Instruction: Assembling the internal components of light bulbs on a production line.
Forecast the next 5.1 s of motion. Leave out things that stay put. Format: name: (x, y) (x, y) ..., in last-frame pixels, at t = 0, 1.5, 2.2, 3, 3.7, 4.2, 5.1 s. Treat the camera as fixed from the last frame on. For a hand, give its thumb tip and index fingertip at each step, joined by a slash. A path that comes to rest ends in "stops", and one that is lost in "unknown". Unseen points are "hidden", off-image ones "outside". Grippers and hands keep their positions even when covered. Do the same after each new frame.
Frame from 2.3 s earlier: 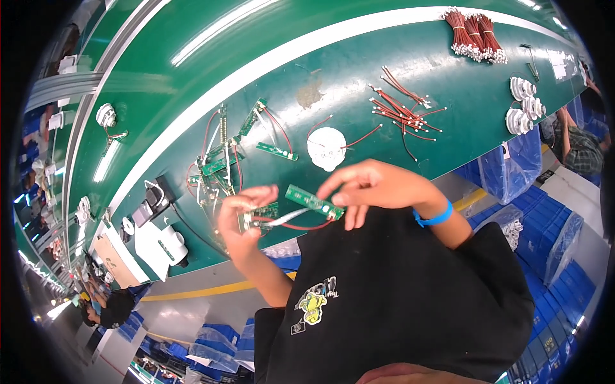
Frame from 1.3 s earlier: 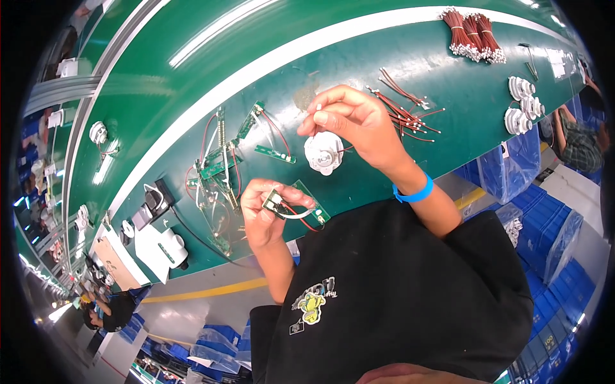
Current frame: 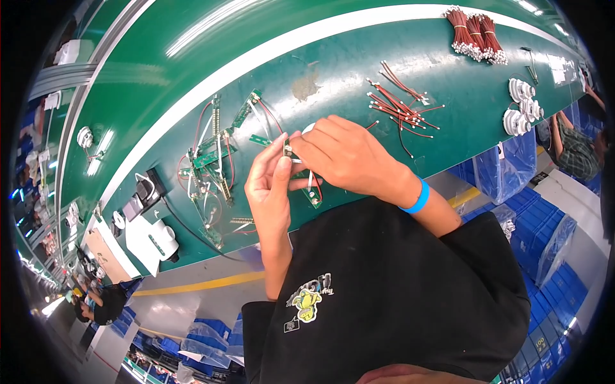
white round lamp housing with red wires: (310, 131) (310, 132) (320, 142) (322, 138) (319, 136) (308, 141) (309, 147)
green circuit boards joined by wires: (302, 175) (307, 178) (287, 176) (298, 175) (302, 172) (295, 181) (287, 193)
left hand: (284, 157)/(282, 136) (292, 161)/(287, 139) (266, 164)/(266, 142) (276, 153)/(281, 130) (277, 151)/(278, 130) (277, 168)/(268, 142) (266, 183)/(250, 152)
right hand: (311, 156)/(299, 141) (306, 153)/(311, 152) (359, 144)/(348, 124) (342, 155)/(339, 147) (322, 172)/(319, 166) (310, 171)/(309, 165) (310, 193)/(305, 189)

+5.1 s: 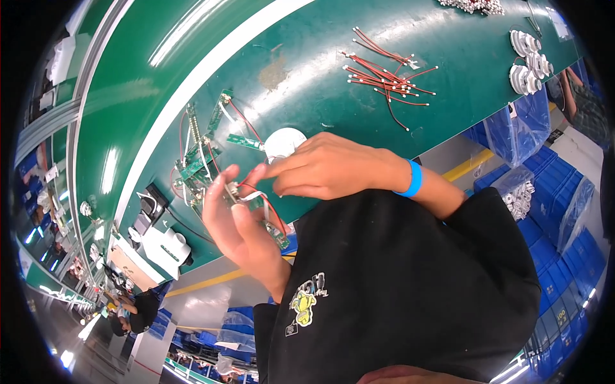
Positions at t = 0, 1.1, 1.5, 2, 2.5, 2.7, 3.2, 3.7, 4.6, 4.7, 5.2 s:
white round lamp housing with red wires: (284, 144) (281, 135) (282, 133) (283, 132) (283, 131) (282, 131) (285, 130) (282, 126) (281, 123) (286, 127) (326, 141)
green circuit boards joined by wires: (258, 209) (279, 191) (278, 192) (280, 190) (283, 189) (283, 187) (284, 185) (286, 180) (290, 175) (285, 175) (307, 126)
left hand: (233, 205)/(214, 174) (245, 176)/(252, 152) (241, 177)/(245, 156) (249, 171)/(250, 151) (257, 172)/(258, 151) (253, 167)/(255, 146) (258, 167)/(257, 144) (256, 162)/(256, 139) (268, 165)/(260, 139) (265, 170)/(253, 140) (332, 160)/(313, 97)
right hand: (292, 194)/(287, 190) (279, 173)/(273, 167) (277, 166)/(271, 159) (281, 163)/(276, 157) (283, 162)/(281, 158) (283, 163)/(281, 158) (288, 162)/(285, 156) (282, 157)/(280, 147) (279, 152)/(275, 143) (293, 156)/(282, 141) (379, 89)/(368, 86)

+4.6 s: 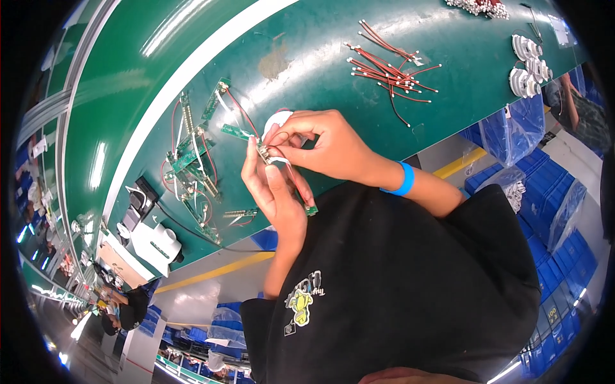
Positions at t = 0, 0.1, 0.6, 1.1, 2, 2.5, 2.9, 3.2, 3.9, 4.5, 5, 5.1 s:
white round lamp housing with red wires: (279, 122) (283, 127) (320, 142) (179, 48) (164, 64) stops
green circuit boards joined by wires: (284, 176) (279, 175) (303, 124) (203, 88) (173, 92) stops
white round lamp housing with red wires: (523, 83) (523, 83) (523, 83) (525, 86) (389, 97) (277, 140) (274, 141) (274, 141) (274, 141) (274, 141) (267, 133) (265, 132)
green circuit boards joined by wires: (228, 111) (228, 111) (228, 111) (228, 111) (228, 111) (276, 29) (319, 45) (277, 124) (273, 165) (192, 206) (235, 197) (242, 190)
left hand: (265, 167)/(255, 138) (261, 172)/(248, 139) (330, 162)/(313, 95) (146, 53)/(176, 31) (319, 147)/(289, 68) (310, 151)/(236, 109) (289, 174)/(237, 137) (274, 195)/(267, 137) (219, 163)/(229, 159) (188, 221)/(162, 225) (190, 244)/(186, 207) (193, 227)/(199, 189)
right hand: (276, 153)/(272, 143) (290, 158)/(280, 142) (382, 91)/(370, 87) (508, 77)/(540, 96) (368, 120)/(397, 64) (297, 59)/(276, 26) (333, 73)/(321, 35) (315, 185)/(277, 137) (304, 209)/(261, 128) (272, 146)/(248, 127) (268, 145)/(266, 145) (241, 150)/(227, 143)

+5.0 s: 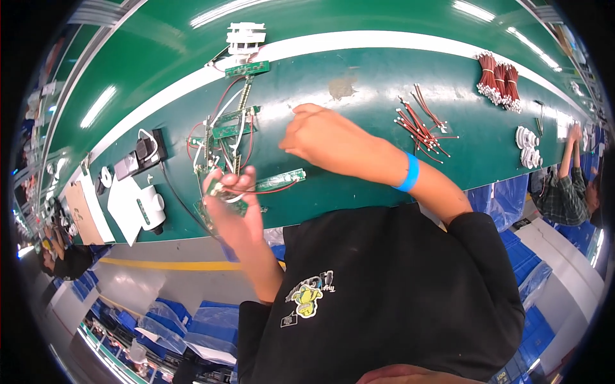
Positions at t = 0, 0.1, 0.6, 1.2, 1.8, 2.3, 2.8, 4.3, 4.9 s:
white round lamp housing with red wires: (329, 134) (329, 132) (327, 123) (328, 124) (329, 124) (329, 124) (329, 125) (346, 127) (345, 128)
green circuit boards joined by wires: (252, 187) (261, 184) (299, 174) (308, 172) (306, 166) (315, 174) (311, 168) (289, 177) (316, 177)
left hand: (198, 209)/(211, 172) (208, 195)/(229, 161) (258, 149)/(282, 132) (279, 143)/(300, 132) (292, 148)/(305, 133) (290, 150)/(308, 130) (299, 147)/(306, 128) (274, 143)/(289, 126) (308, 142)/(321, 130)
right hand: (306, 151)/(304, 150) (294, 140)/(285, 129) (328, 148)/(311, 135) (321, 153)/(310, 141) (324, 161)/(319, 146) (326, 156)/(323, 144) (322, 153)/(322, 148) (409, 130)/(406, 122) (336, 169)/(335, 159)

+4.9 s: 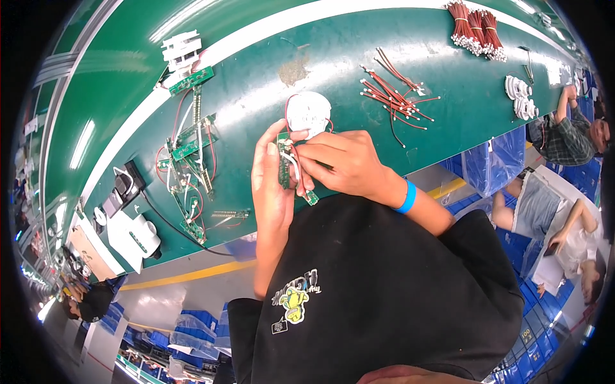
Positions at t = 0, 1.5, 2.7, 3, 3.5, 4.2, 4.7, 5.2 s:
white round lamp housing with red wires: (182, 51) (182, 51) (182, 51) (182, 51) (188, 49) (170, 104) (155, 132) (136, 54)
green circuit boards joined by wires: (186, 80) (186, 80) (186, 80) (186, 80) (206, 79) (219, 113) (221, 115) (206, 93)
white round lamp housing with red wires: (308, 113) (295, 107) outside outside stops
green circuit boards joined by wires: (294, 168) (301, 172) outside outside stops
white round lamp housing with red wires: (525, 108) (525, 108) (525, 108) (525, 108) (518, 108) (354, 134) (330, 137) (327, 138)
left hand: (266, 142)/(281, 123) (277, 148)/(287, 130) outside (269, 35)/(246, 6) (206, 54)/(177, 37) (189, 104)/(160, 86) (146, 138)/(158, 116) (130, 52)/(141, 39)
right hand: (305, 161)/(300, 152) (300, 153)/(300, 146) (425, 114)/(411, 111) (494, 107)/(510, 111) (520, 107)/(523, 103) (357, 154)/(355, 113) (338, 167)/(331, 106) (319, 164)/(312, 108)

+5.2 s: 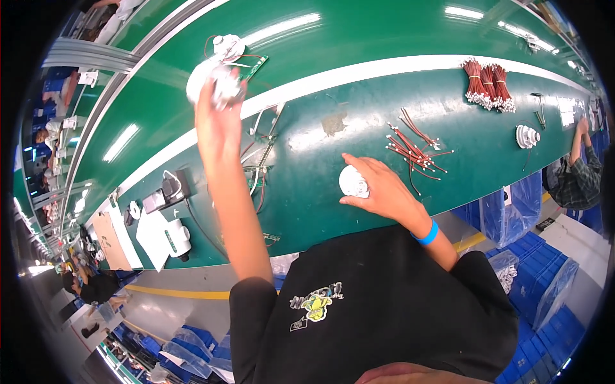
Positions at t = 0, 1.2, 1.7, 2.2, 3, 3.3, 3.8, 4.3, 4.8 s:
white round lamp housing with red wires: (215, 84) (314, 51) stops
green circuit boards joined by wires: (264, 130) (222, 95) stops
green circuit boards joined by wires: hidden (278, 162) (279, 164) (281, 147) (283, 164) (299, 188) (335, 199) (345, 205) (346, 212)
left hand: (206, 80)/(213, 71) (240, 157)/(240, 128) (274, 164)/(263, 141) (289, 176)/(284, 158) (266, 169)/(260, 152) (263, 188)/(280, 166) (316, 174)/(336, 161) (330, 178)/(349, 169) (333, 185)/(345, 170)
right hand: (346, 204)/(345, 156) (351, 207)/(352, 153) (380, 196)/(380, 160) (363, 182)/(363, 156) (391, 164)/(386, 147) (398, 156)/(394, 141) (361, 184)/(361, 179) (354, 190)/(352, 183) (353, 193)/(349, 180)

